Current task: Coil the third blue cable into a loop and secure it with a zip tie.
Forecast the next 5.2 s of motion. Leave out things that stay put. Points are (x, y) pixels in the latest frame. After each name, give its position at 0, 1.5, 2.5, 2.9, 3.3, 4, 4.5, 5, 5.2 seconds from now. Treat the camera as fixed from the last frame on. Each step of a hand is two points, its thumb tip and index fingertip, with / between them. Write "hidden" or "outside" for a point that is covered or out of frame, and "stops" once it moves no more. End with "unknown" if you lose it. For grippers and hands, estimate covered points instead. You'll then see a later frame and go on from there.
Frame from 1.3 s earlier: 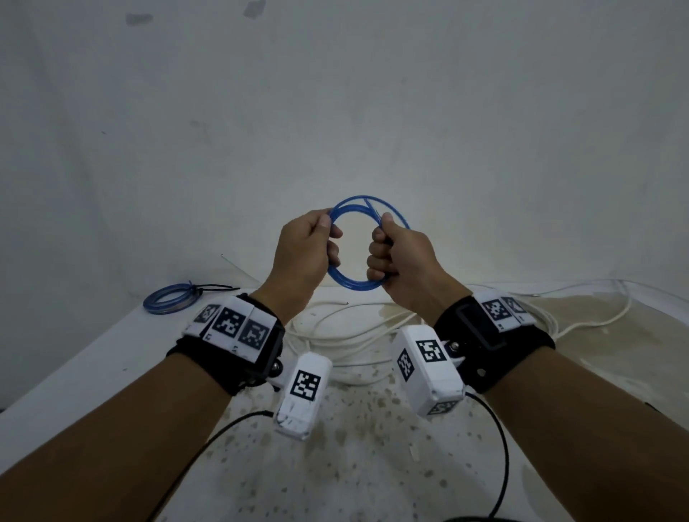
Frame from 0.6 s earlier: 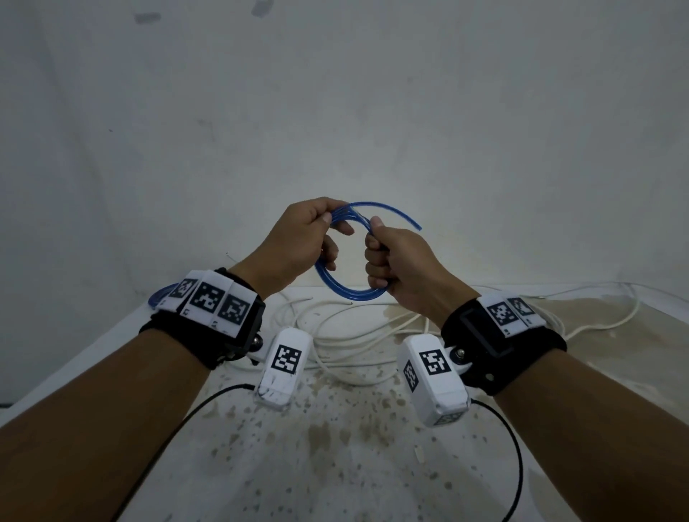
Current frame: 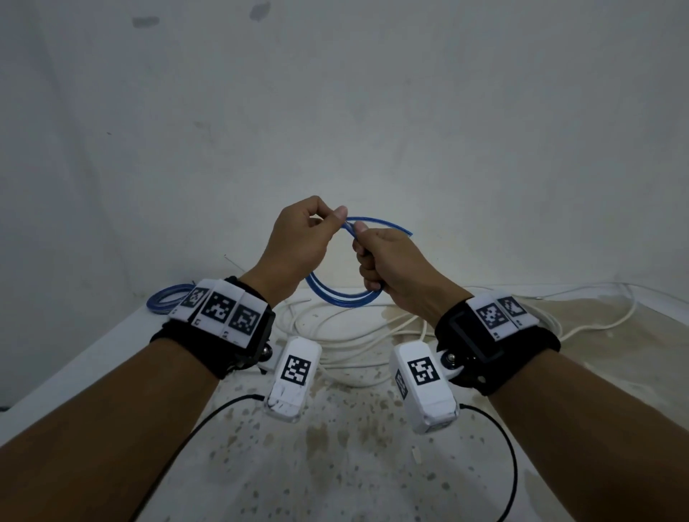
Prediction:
blue cable coil: (347, 264) (339, 238) (360, 290) (368, 295) (390, 302) (446, 330) (527, 360) (506, 362) (506, 363)
left hand: (344, 206)/(334, 230) (297, 204)/(325, 212) (350, 239)/(351, 253) (357, 248)/(357, 258) (384, 256)/(384, 268) (444, 282)/(444, 298) (529, 302)/(523, 321) (509, 305)/(505, 323) (509, 306)/(507, 324)
right hand: (359, 222)/(363, 254) (369, 204)/(359, 229) (367, 237)/(366, 261) (382, 240)/(368, 270) (408, 254)/(393, 280) (463, 283)/(453, 309) outside outside outside

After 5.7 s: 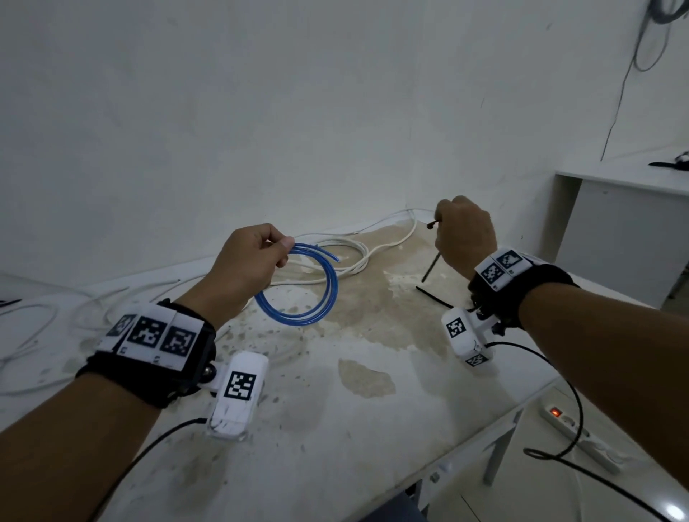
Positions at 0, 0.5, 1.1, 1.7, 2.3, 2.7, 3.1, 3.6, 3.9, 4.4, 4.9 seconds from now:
blue cable coil: (297, 284) (222, 282) (188, 277) (165, 279) (165, 278) (161, 275) (161, 278) (157, 277) (159, 277) (158, 277) (152, 277)
black zip tie: (437, 256) (217, 252) (193, 237) (164, 234) (160, 242) (156, 239) (158, 241) (157, 240) (159, 241) (157, 241) (152, 239)
left hand: (288, 238)/(288, 254) (202, 237)/(205, 253) (170, 237)/(175, 246) (148, 237)/(160, 241) (149, 233)/(159, 239) (142, 232)/(154, 236) (143, 234)/(155, 237) (142, 232)/(153, 236) stops
right hand: (449, 226)/(443, 224) (219, 234)/(218, 231) (171, 225)/(178, 243) (167, 230)/(177, 221) (151, 214)/(163, 237) (163, 219)/(151, 218) (166, 219)/(153, 220) (167, 220)/(153, 220) (169, 222)/(154, 223) (167, 223)/(151, 224) (160, 218)/(147, 219)

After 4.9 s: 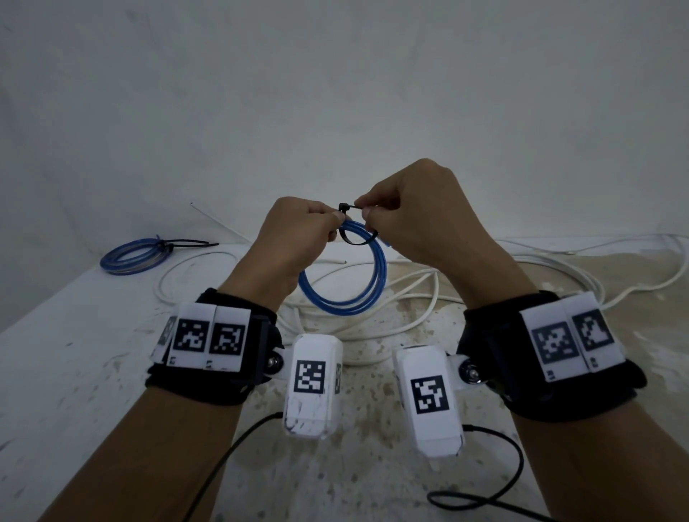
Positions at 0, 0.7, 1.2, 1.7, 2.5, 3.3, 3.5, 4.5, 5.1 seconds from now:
blue cable coil: (342, 269) (343, 272) (360, 281) (393, 291) (389, 278) (384, 272) (386, 280) (388, 279) (384, 294)
black zip tie: (353, 225) (364, 234) (377, 237) (412, 223) (413, 221) (403, 189) (407, 194) (398, 188) (398, 208)
left hand: (339, 213)/(351, 220) (363, 218)/(368, 230) (374, 221)/(386, 236) (399, 229)/(414, 242) (391, 211)/(411, 215) (377, 215)/(399, 213) (384, 222)/(405, 225) (375, 213)/(396, 231) (379, 229)/(396, 250)
right hand: (370, 202)/(354, 200) (368, 210)/(374, 214) (378, 208)/(378, 219) (417, 186)/(414, 194) (432, 181)/(431, 180) (389, 185)/(386, 205) (392, 192)/(390, 214) (384, 183)/(382, 208) (383, 202)/(386, 225)

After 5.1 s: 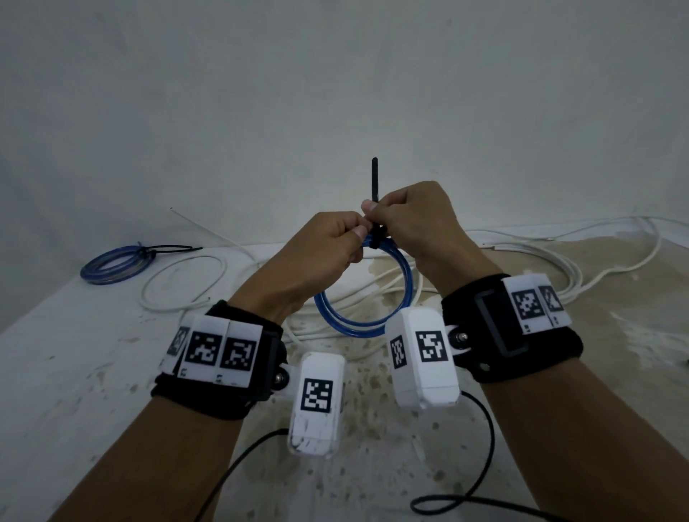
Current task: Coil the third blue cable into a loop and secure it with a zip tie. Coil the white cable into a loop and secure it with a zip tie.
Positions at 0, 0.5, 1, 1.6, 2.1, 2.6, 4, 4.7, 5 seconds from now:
blue cable coil: (365, 288) (363, 290) (349, 293) (266, 261) (234, 227) (146, 261) (108, 256) stops
black zip tie: (375, 202) (373, 204) (362, 208) (277, 148) (279, 126) (203, 200) (163, 244) stops
left hand: (357, 225)/(374, 244) (358, 226)/(372, 248) (348, 231)/(357, 252) (234, 174)/(249, 181) (146, 152)/(188, 195) (76, 217)/(106, 234) (59, 271)/(66, 276) (316, 270)/(313, 276) (381, 301)/(368, 283)
right hand: (360, 198)/(365, 220) (362, 201)/(366, 224) (351, 210)/(356, 237) (245, 171)/(234, 194) (236, 143)/(224, 167) (152, 226)/(150, 237) (147, 238)/(142, 239) (381, 265)/(392, 274) (419, 284)/(429, 293)

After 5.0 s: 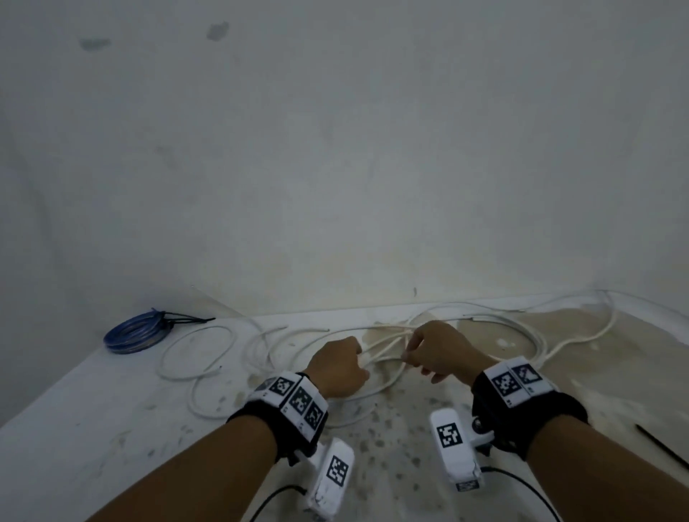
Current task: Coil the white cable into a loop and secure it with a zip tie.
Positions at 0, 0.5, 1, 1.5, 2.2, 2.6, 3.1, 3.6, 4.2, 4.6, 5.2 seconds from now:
white cable: (382, 355) (383, 354) (392, 359) (393, 309) (379, 330) (354, 370) (355, 373) (372, 377) (360, 341) (336, 367) (333, 339)
left hand: (370, 370)/(359, 353) (339, 307)/(344, 314) (358, 385)/(353, 385) (352, 305)/(359, 323) (286, 286)/(295, 282) (262, 313)/(270, 317) (304, 240)/(312, 246) (315, 264)/(315, 259) (311, 324)/(321, 323) (271, 296)/(281, 308) (301, 278)/(313, 284)
right hand: (402, 355)/(411, 362) (404, 373)/(416, 385) (445, 338)/(448, 347) (459, 245)/(473, 260) (440, 349)/(447, 359) (452, 352)/(472, 336) (428, 299)/(417, 321) (456, 292)/(439, 306) (403, 293)/(393, 296) (397, 287)/(379, 303) (354, 253)/(350, 278)

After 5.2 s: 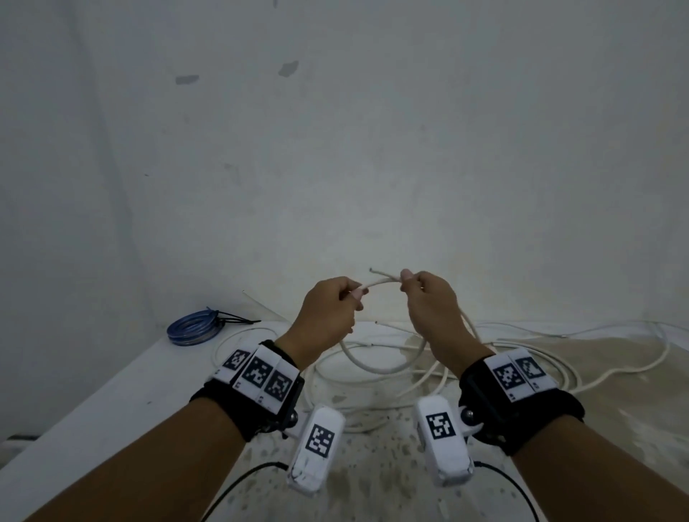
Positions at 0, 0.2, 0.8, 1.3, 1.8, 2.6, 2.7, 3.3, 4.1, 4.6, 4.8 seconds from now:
white cable: (383, 344) (383, 347) (373, 350) (378, 345) (381, 344) (374, 344) (374, 345) (373, 343) (416, 296) (479, 289) (506, 289)
left hand: (357, 286)/(367, 292) (355, 292)/(367, 298) (372, 285)/(375, 295) (375, 279)/(380, 290) (369, 275)/(377, 290) (368, 275)/(373, 295) (369, 278)/(373, 298) (369, 280)/(376, 295) (377, 304)/(381, 344) (445, 309)/(451, 300) (456, 298)/(477, 302)
right hand: (407, 267)/(401, 289) (402, 274)/(396, 290) (389, 284)/(382, 306) (398, 280)/(382, 296) (405, 279)/(387, 296) (376, 283)/(374, 312) (377, 288)/(377, 312) (385, 287)/(376, 308) (429, 241)/(425, 259) (526, 238)/(510, 255) (562, 246)/(543, 260)

